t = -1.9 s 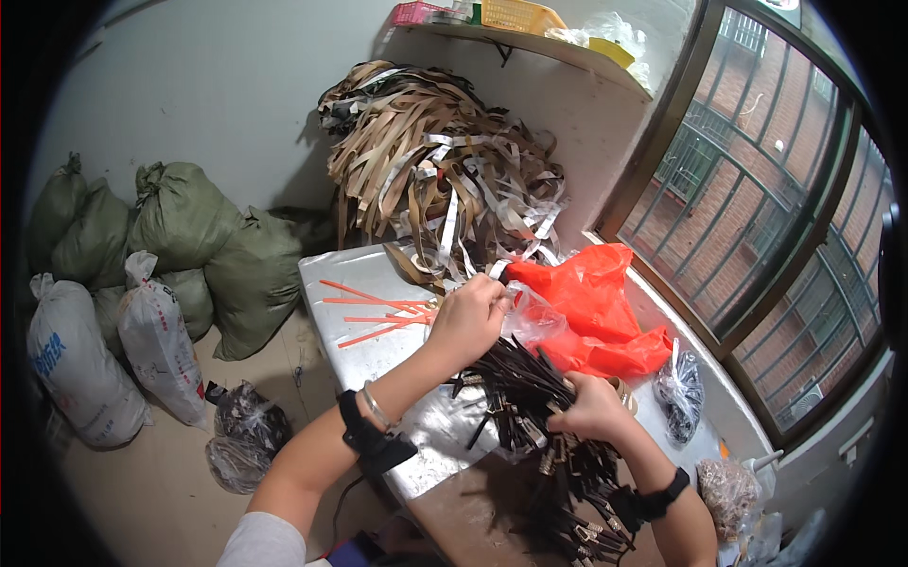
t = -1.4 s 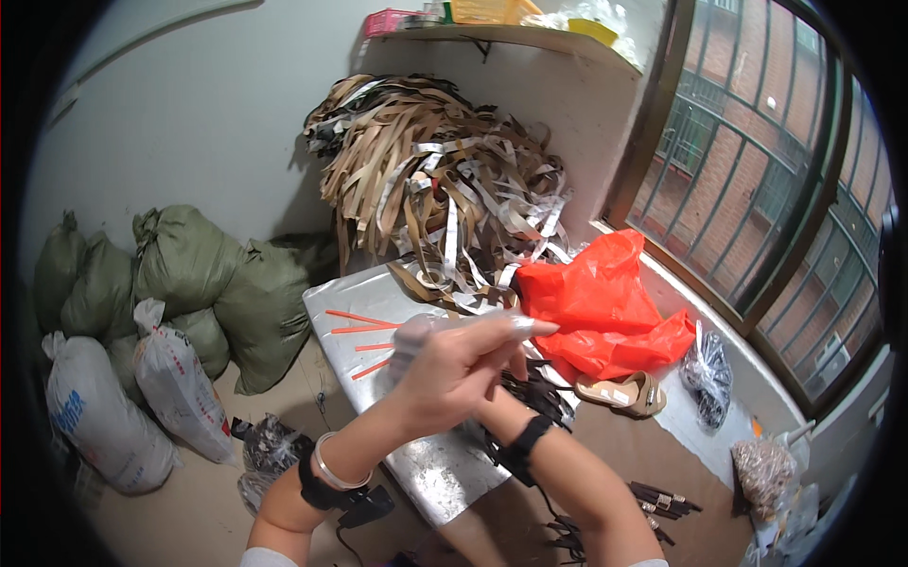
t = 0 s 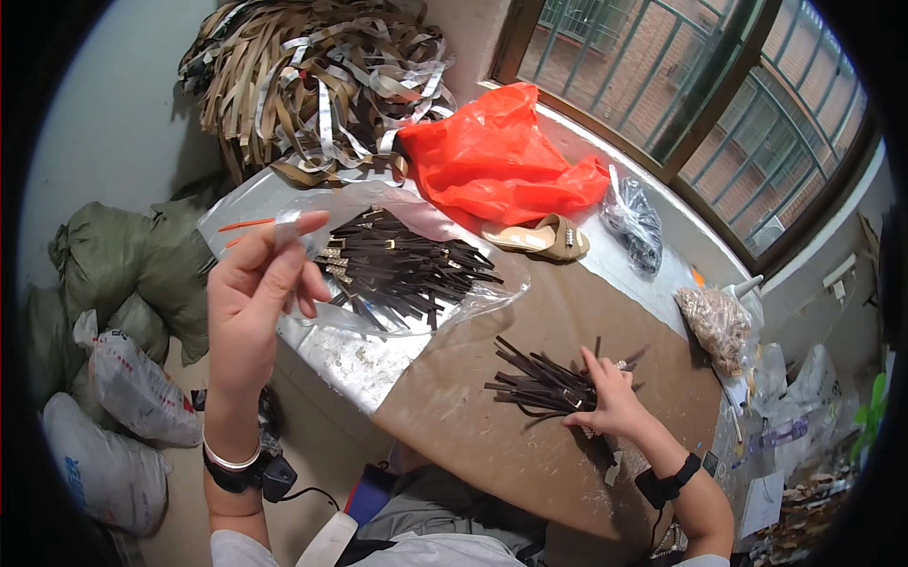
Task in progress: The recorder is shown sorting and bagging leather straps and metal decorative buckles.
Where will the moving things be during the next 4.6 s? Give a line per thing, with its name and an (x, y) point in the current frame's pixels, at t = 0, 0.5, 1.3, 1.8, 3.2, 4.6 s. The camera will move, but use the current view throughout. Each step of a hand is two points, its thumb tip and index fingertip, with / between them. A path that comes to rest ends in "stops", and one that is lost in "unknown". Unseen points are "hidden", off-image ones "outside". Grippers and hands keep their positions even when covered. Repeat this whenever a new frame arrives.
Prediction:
clear plastic bag for buckled straps: (397, 262) (282, 255) (349, 234) (320, 258) (394, 364) (397, 330)
large bunch of dark straps with buckles: (397, 262) (397, 262) (397, 262) (358, 257) (416, 350) (384, 335)
small bunch of dark straps with buckles: (556, 386) (553, 323) hidden hidden hidden hidden
left hand: (293, 247)/(317, 216) (286, 265)/(303, 210) (249, 229)/(269, 182) (288, 120)/(315, 119) (457, 223)/(442, 293) (362, 259)/(373, 249)
right hand: (568, 432)/(582, 357) (573, 335)/(556, 298) (519, 308)/(511, 274) (551, 126)/(508, 136) (490, 298)/(471, 285) (379, 290)/(384, 287)

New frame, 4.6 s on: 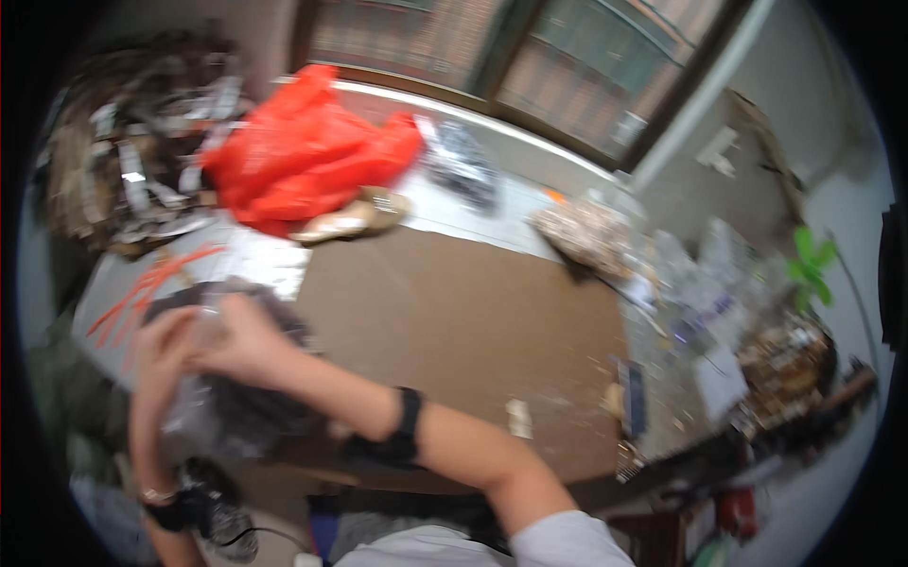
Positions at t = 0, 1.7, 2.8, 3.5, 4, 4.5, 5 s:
clear plastic bag for buckled straps: (234, 376) (174, 517) (204, 506) stops
large bunch of dark straps with buckles: (238, 380) (174, 518) hidden (205, 512) stops
clear plastic bag for plain straps: (458, 162) (458, 162) (482, 163) (491, 360) (498, 351) (520, 348) (547, 382)
bundle of plain dark brown straps: (461, 164) (461, 164) (481, 168) (485, 360) (492, 352) (509, 349) (497, 386)
left hand: (191, 315)/(201, 300) (134, 498)/(135, 498) (243, 435)/(250, 423) (500, 357)/(482, 373) (447, 361)/(456, 337) (462, 358)/(456, 348) (478, 348)/(476, 339)
right hand: (208, 342)/(214, 336) (449, 302)/(442, 299) (491, 186)/(488, 172) (536, 364)/(513, 353) (541, 380)/(527, 367) (561, 382)/(560, 370) (661, 359)/(662, 355)

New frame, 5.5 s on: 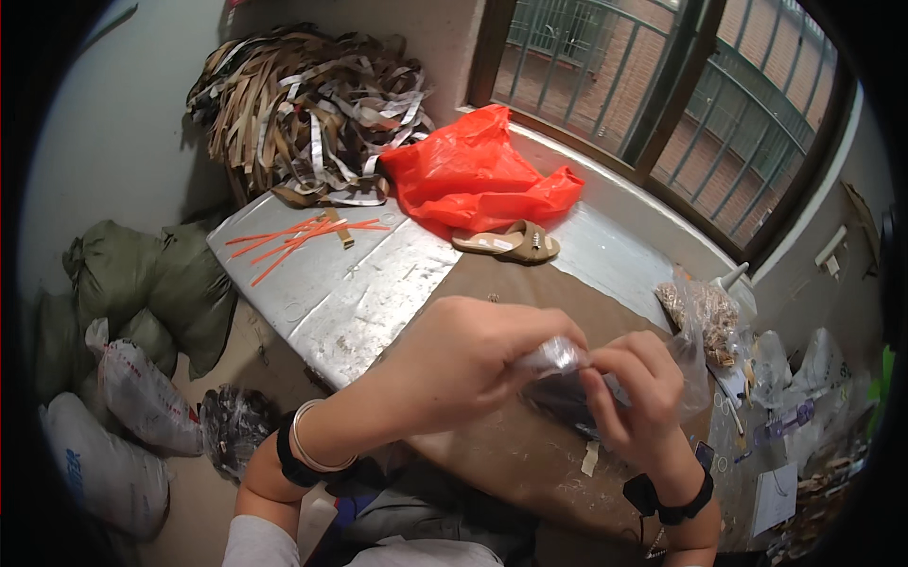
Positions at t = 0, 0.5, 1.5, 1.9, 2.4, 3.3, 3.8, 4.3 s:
clear plastic bag for plain straps: (596, 380) (604, 368) (540, 250) (468, 280) (457, 278) (451, 256) stops
bundle of plain dark brown straps: (565, 400) (587, 412) (510, 303) (442, 360) (472, 345) (468, 340) stops
left hand: (532, 351)/(578, 340) (542, 371)/(588, 315) (429, 265)/(440, 209) (386, 270)/(395, 238) (477, 376)/(462, 303) unknown
right hand: (587, 370)/(587, 362) (546, 393)/(553, 342) (550, 299)/(519, 247) (476, 355)/(428, 324) (542, 289)/(540, 255) (780, 379)/(764, 358) (851, 366)/(843, 327) (787, 273)/(791, 257)

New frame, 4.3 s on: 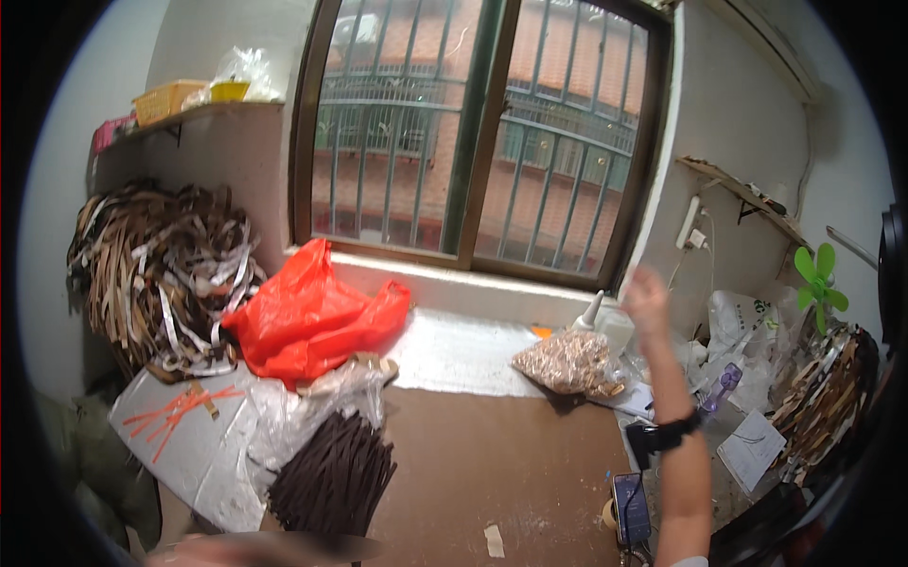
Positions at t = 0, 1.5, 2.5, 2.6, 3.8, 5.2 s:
clear bag of gold buckles: hidden (494, 477) (454, 500) (452, 499) (437, 508) (450, 511)
left hand: outside/(260, 562) (443, 540)/(420, 487) (417, 520)/(414, 526) (416, 521)/(414, 526) (430, 495)/(415, 507) (438, 494)/(419, 507)
right hand: (634, 295)/(635, 277) (543, 414)/(538, 421) (447, 522)/(452, 508) (446, 524)/(451, 510) (432, 536)/(443, 515) (459, 541)/(446, 523)

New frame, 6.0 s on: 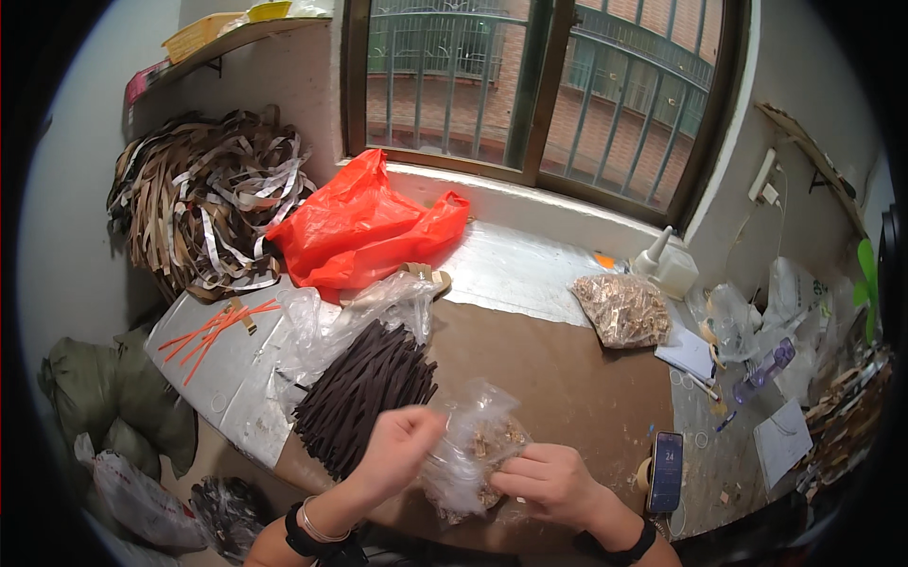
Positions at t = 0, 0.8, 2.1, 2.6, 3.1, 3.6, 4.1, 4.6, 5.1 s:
clear bag of gold buckles: (475, 454) (475, 465) (478, 467) (481, 477) (482, 470) (510, 314) (524, 283) (529, 292) (534, 304)
left hand: (440, 415)/(429, 443) (440, 423)/(445, 437) (485, 469)/(477, 454) (471, 459)/(471, 457) outside/(553, 560) (485, 232)/(495, 233) (496, 246)/(504, 249) (516, 251)/(517, 254) (409, 397)/(416, 379)
right hand: (516, 490)/(503, 482) (532, 466)/(541, 495) (472, 410)/(455, 385) (487, 421)/(485, 428) (482, 470)/(455, 419) (516, 334)/(533, 271) (551, 285)/(545, 278) (526, 291)/(525, 271) (531, 328)/(512, 292)

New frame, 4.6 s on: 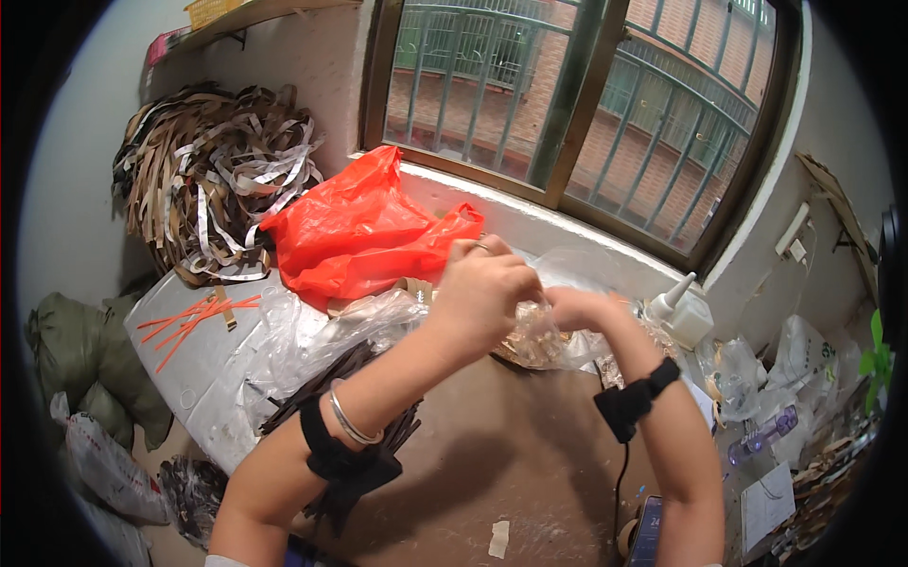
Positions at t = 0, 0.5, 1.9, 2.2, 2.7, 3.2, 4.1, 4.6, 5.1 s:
handful of gold buckles: hidden hidden (589, 487) (590, 496) (607, 487) (621, 483) (599, 482) (580, 495) (591, 497)
left hand: (542, 292)/(543, 296) (389, 454)/(400, 438) (562, 462)/(563, 431) (525, 503)/(523, 483) (564, 484)/(572, 462) (561, 476)/(571, 459) (576, 482)/(587, 459) (570, 478)/(579, 466) (557, 491)/(598, 482)
right hand: (542, 329)/(543, 304) (539, 368)/(525, 325) (592, 468)/(587, 460) (590, 472)/(583, 473) (618, 458)/(608, 458) (631, 456)/(624, 455) (618, 458)/(591, 444) (602, 460)/(575, 444) (626, 455)/(600, 445)

